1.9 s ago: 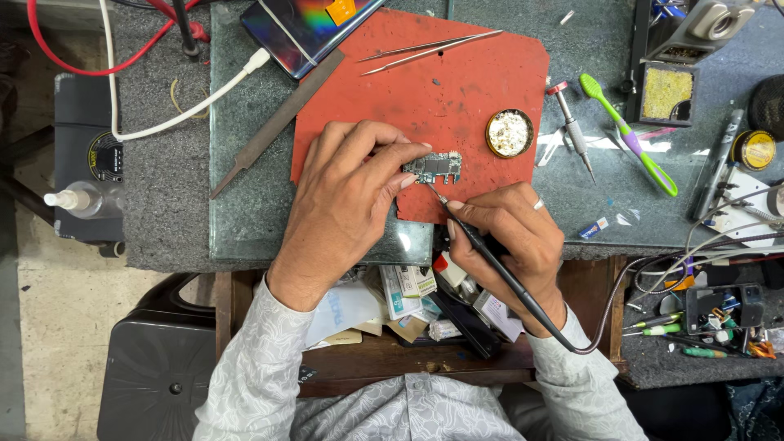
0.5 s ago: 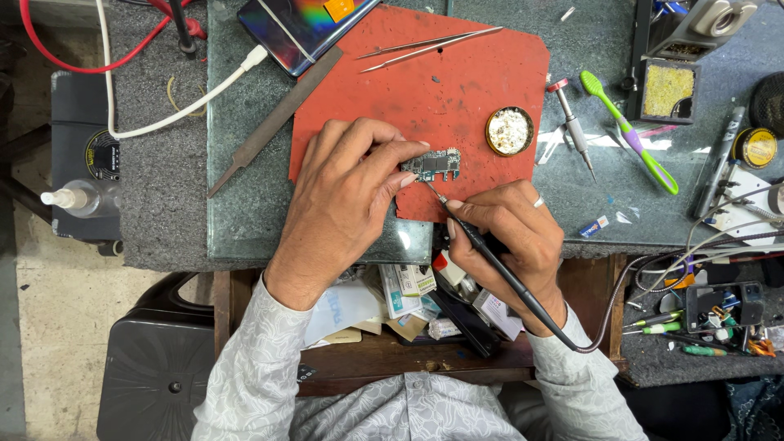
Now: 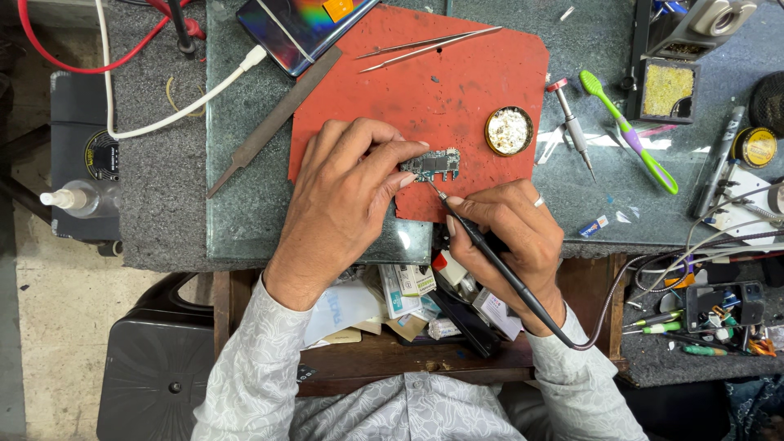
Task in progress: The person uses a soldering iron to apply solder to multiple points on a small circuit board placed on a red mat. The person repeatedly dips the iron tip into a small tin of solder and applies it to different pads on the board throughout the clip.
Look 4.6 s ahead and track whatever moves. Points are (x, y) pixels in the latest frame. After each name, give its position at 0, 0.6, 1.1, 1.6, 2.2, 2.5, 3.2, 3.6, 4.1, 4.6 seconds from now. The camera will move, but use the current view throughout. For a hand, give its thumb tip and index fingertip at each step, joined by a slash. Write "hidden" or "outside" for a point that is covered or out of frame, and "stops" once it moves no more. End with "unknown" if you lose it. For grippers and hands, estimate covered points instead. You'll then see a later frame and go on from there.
right hand: (453, 219)/(455, 207) (453, 220)/(455, 206) (451, 220)/(455, 207) (457, 223)/(463, 215) (465, 216)/(474, 206) (462, 216)/(468, 203) (460, 216)/(466, 205) (462, 216)/(468, 205) (465, 217)/(473, 208) (473, 217)/(479, 205)

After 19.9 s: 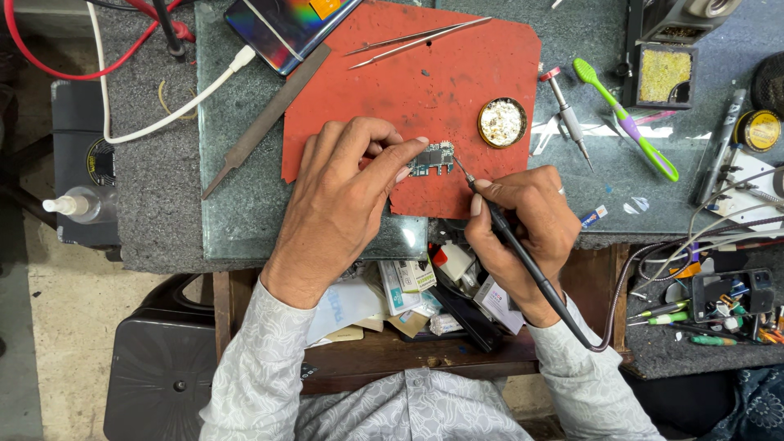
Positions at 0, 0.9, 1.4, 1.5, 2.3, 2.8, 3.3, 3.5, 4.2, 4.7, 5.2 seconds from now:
black soldering iron: (517, 247) (519, 246) (549, 254) (543, 254) (524, 284) (529, 267) (593, 214) (589, 209) (561, 228) stops
small circuit board: (426, 157) (427, 158) (423, 145) (426, 143) (425, 153) (428, 147) (429, 137) (430, 137) (425, 129) stops
left hand: (400, 174)/(421, 144) (399, 174)/(422, 142) (404, 169)/(411, 125) (404, 167)/(411, 123) (406, 179)/(412, 134) (407, 173)/(415, 130) (411, 163)/(418, 121) (410, 162)/(416, 120) (405, 157)/(414, 114) stops
right hand: (478, 199)/(488, 195) (481, 194)/(490, 185) (504, 181)/(513, 188) (503, 189)/(514, 189) (495, 228)/(510, 213) (498, 214)/(512, 199) (543, 150)/(550, 141) (540, 143)/(547, 148) (508, 172)/(517, 176) (508, 172)/(517, 172) (512, 166)/(523, 173)

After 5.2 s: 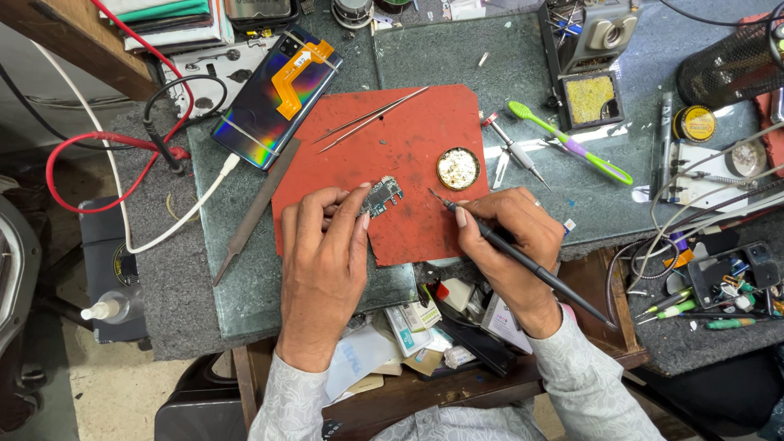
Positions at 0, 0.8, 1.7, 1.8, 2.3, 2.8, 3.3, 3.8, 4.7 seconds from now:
black soldering iron: (518, 256) (548, 265) (546, 262) (550, 266) (554, 280) (554, 280) (499, 291) (503, 288) (537, 227)
right hand: (461, 212)/(471, 216) (496, 220)/(505, 226) (496, 220)/(503, 222) (498, 222)/(507, 227) (500, 241)/(509, 244) (497, 241)/(505, 244) (439, 261)/(445, 256) (444, 258)/(448, 251) (481, 190)/(485, 188)

